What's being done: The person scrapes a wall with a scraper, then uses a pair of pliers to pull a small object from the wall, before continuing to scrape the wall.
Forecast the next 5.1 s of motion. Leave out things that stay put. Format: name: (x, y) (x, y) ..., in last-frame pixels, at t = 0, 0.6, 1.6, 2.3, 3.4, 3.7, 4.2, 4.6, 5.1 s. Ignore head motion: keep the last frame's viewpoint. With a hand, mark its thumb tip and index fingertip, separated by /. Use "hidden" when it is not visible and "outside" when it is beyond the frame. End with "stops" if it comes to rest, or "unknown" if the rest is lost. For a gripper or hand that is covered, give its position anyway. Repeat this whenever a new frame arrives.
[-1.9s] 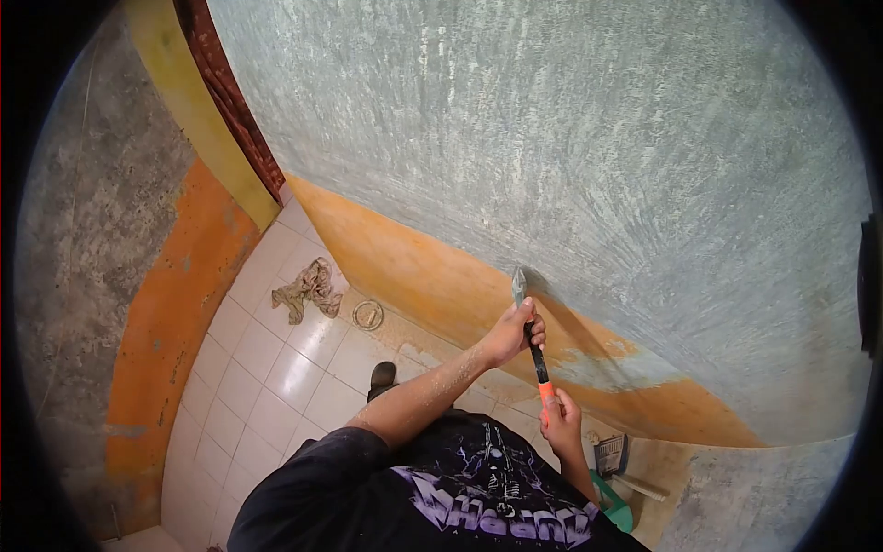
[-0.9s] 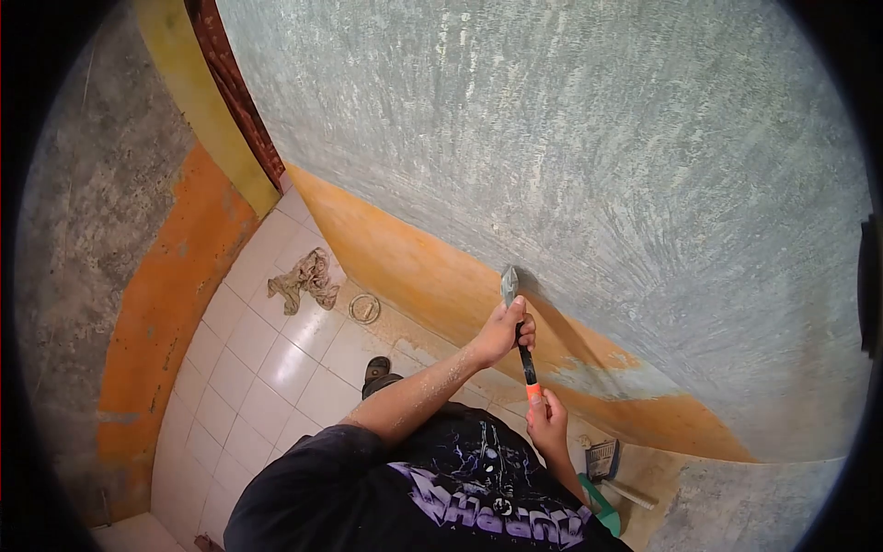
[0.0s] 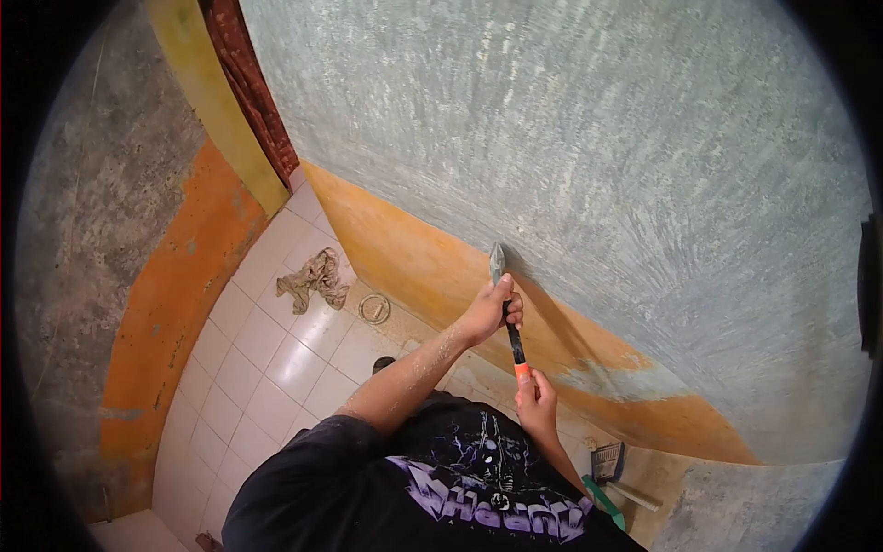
long scraper with black and orange handle: (512, 328) (466, 294) (409, 269) (422, 276) (407, 270) (405, 268) (389, 254) (392, 256) (405, 268)
left hand: (510, 276)/(509, 295) (455, 241)/(456, 260) (406, 221)/(405, 239) (417, 225)/(418, 243) (405, 220)/(404, 242) (405, 221)/(405, 243) (382, 205)/(383, 229) (389, 209)/(389, 227) (402, 218)/(402, 238)
right hand: (523, 375)/(519, 375) (481, 342)/(483, 343) (418, 316)/(421, 318) (433, 324)/(435, 325) (416, 317)/(417, 319) (415, 317)/(419, 319) (402, 297)/(406, 299) (402, 303)/(408, 306) (412, 313)/(415, 316)

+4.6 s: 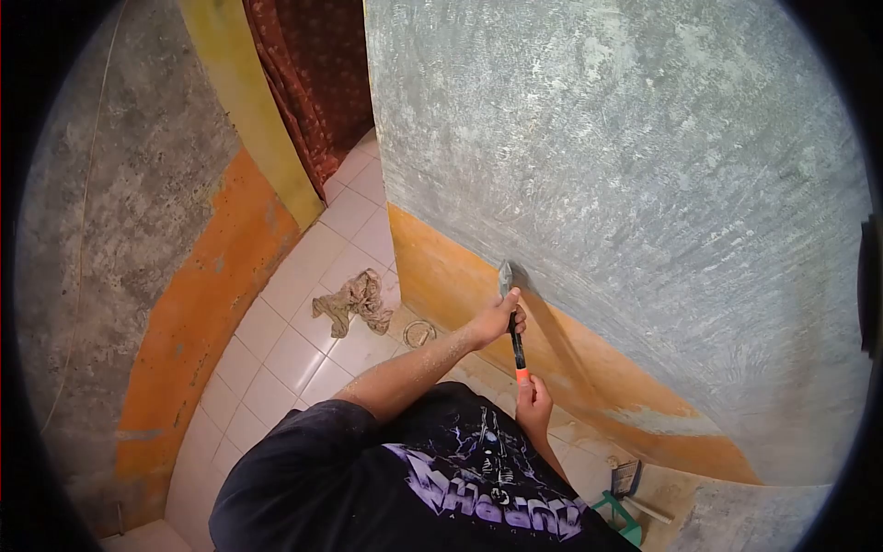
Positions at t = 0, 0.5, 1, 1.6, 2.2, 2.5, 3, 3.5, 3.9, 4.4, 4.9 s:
long scraper with black and orange handle: (516, 335) (529, 348) (514, 337) (526, 348) (523, 348) (519, 342) (525, 344) (499, 328) (489, 319) (466, 301) (518, 350)
left hand: (518, 290)/(515, 307) (533, 302)/(530, 321) (517, 290)/(516, 310) (532, 301)/(527, 318) (530, 303)/(524, 320) (523, 294)/(519, 313) (527, 298)/(525, 316) (502, 282)/(500, 301) (491, 272)/(491, 293) (466, 255)/(465, 273) (527, 312)/(523, 323)
right hand: (523, 380)/(522, 379) (532, 389)/(529, 388) (524, 383)/(523, 383) (530, 391)/(527, 391) (526, 393)/(522, 394) (527, 387)/(524, 389) (532, 390)/(527, 391) (508, 374)/(504, 378) (498, 366)/(496, 369) (477, 348)/(476, 353) (521, 392)/(515, 392)

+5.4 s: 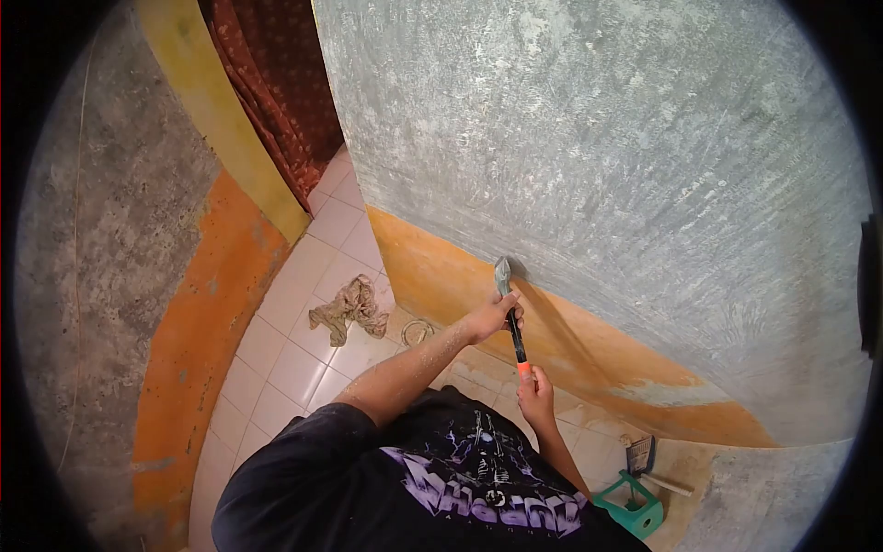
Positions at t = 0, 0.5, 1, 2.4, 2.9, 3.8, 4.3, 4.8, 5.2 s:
long scraper with black and orange handle: (515, 330) (510, 330) (504, 326) (465, 303) (448, 295) (411, 275) (400, 267) (388, 263) (381, 258)
left hand: (516, 291)/(516, 306) (514, 292)/(512, 307) (504, 285)/(503, 301) (463, 260)/(463, 276) (444, 254)/(446, 270) (408, 233)/(411, 249) (397, 227)/(400, 244) (386, 223)/(390, 244) (380, 219)/(384, 240)
right hand: (524, 371)/(522, 373) (518, 372)/(516, 371) (514, 367)/(511, 366) (476, 345)/(475, 348) (455, 338)/(456, 343) (419, 315)/(421, 321) (410, 308)/(413, 316) (396, 303)/(403, 309) (389, 297)/(396, 305)

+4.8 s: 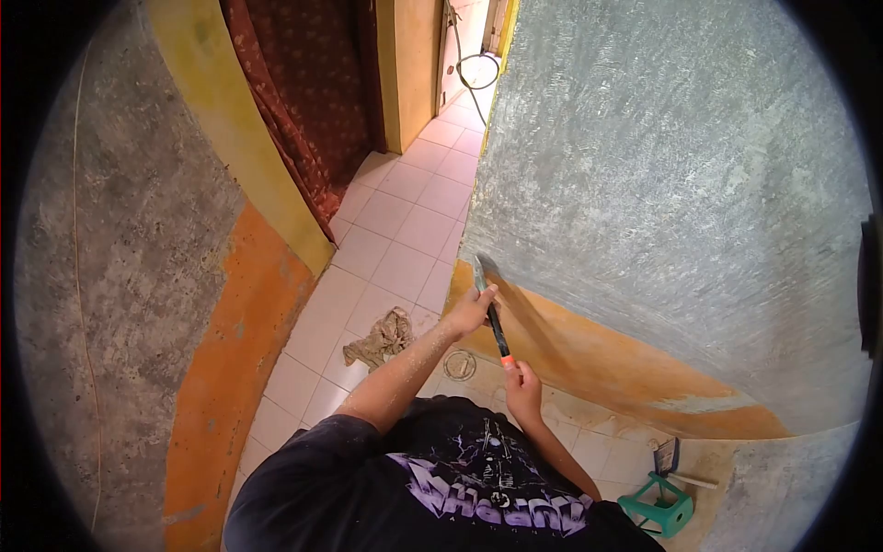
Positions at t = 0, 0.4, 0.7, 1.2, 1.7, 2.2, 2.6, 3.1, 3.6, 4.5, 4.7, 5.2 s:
long scraper with black and orange handle: (495, 324) (490, 320) (478, 314) (476, 312) (486, 321) (479, 315) (483, 322) (484, 321) (483, 321) (492, 395) (521, 428) (581, 483)
left hand: (494, 285)/(494, 304) (487, 280)/(489, 301) (477, 272)/(478, 292) (472, 272)/(472, 291) (488, 284)/(485, 297) (479, 279)/(478, 294) (484, 286)/(481, 297) (484, 285)/(482, 300) (483, 284)/(478, 298) (489, 370)/(492, 381) (523, 409)/(525, 415) (587, 463)/(586, 466)
right hand: (509, 365)/(510, 367) (504, 360)/(505, 365) (495, 349)/(495, 356) (491, 348)/(492, 353) (500, 360)/(498, 368) (494, 355)/(494, 360) (496, 361)/(494, 366) (495, 362)/(495, 366) (495, 359)/(494, 366) (511, 433)/(511, 436) (534, 466)/(533, 466) (579, 519)/(579, 513)

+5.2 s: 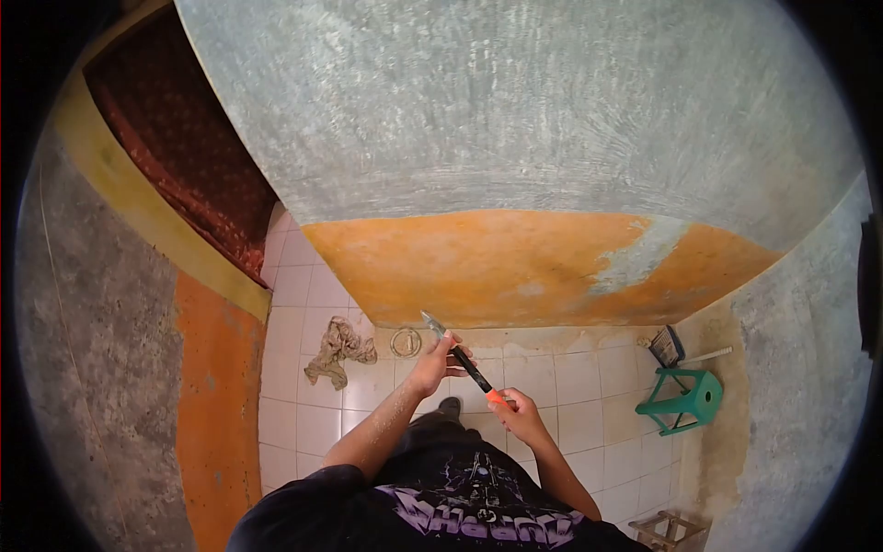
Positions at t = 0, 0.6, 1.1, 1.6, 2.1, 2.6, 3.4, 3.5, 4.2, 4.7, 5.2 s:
long scraper with black and orange handle: (465, 362) (513, 344) (631, 364) (707, 344) (741, 291) (737, 273) (730, 263) stops
left hand: (448, 332)/(459, 341) (504, 314)/(511, 326) (632, 339)/(632, 349) (715, 315)/(715, 325) (749, 265)/(750, 273) (746, 244)/(745, 257) (740, 238)/(737, 252) stops
right hand: (492, 406)/(494, 401) (527, 389)/(529, 389) (637, 404)/(636, 403) (702, 379)/(697, 380) (736, 317)/(729, 319) (732, 294)/(724, 294) (725, 284)/(717, 287) stops

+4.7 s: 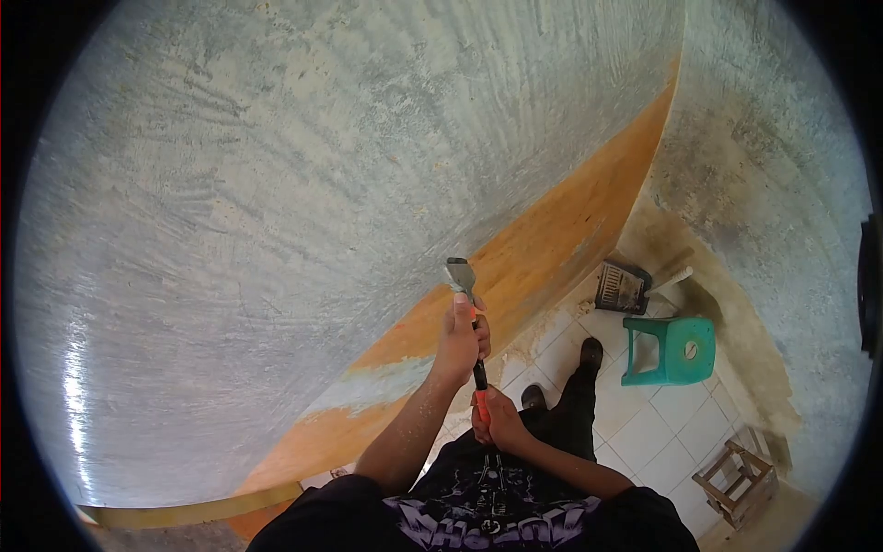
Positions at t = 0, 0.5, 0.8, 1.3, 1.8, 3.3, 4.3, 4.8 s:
long scraper with black and orange handle: (476, 352) (490, 339) (493, 339) (488, 347) (485, 347) (495, 338) (501, 332) (502, 332)
left hand: (458, 291)/(482, 308) (473, 277)/(495, 294) (476, 278)/(496, 296) (469, 285)/(490, 301) (467, 286)/(487, 304) (480, 271)/(503, 288) (487, 264)/(507, 283) (489, 262)/(509, 282)
right hand: (489, 388)/(474, 406) (502, 374)/(483, 391) (505, 376)/(488, 393) (501, 382)/(485, 399) (497, 384)/(482, 401) (508, 374)/(492, 391) (513, 379)/(490, 384) (516, 377)/(491, 382)

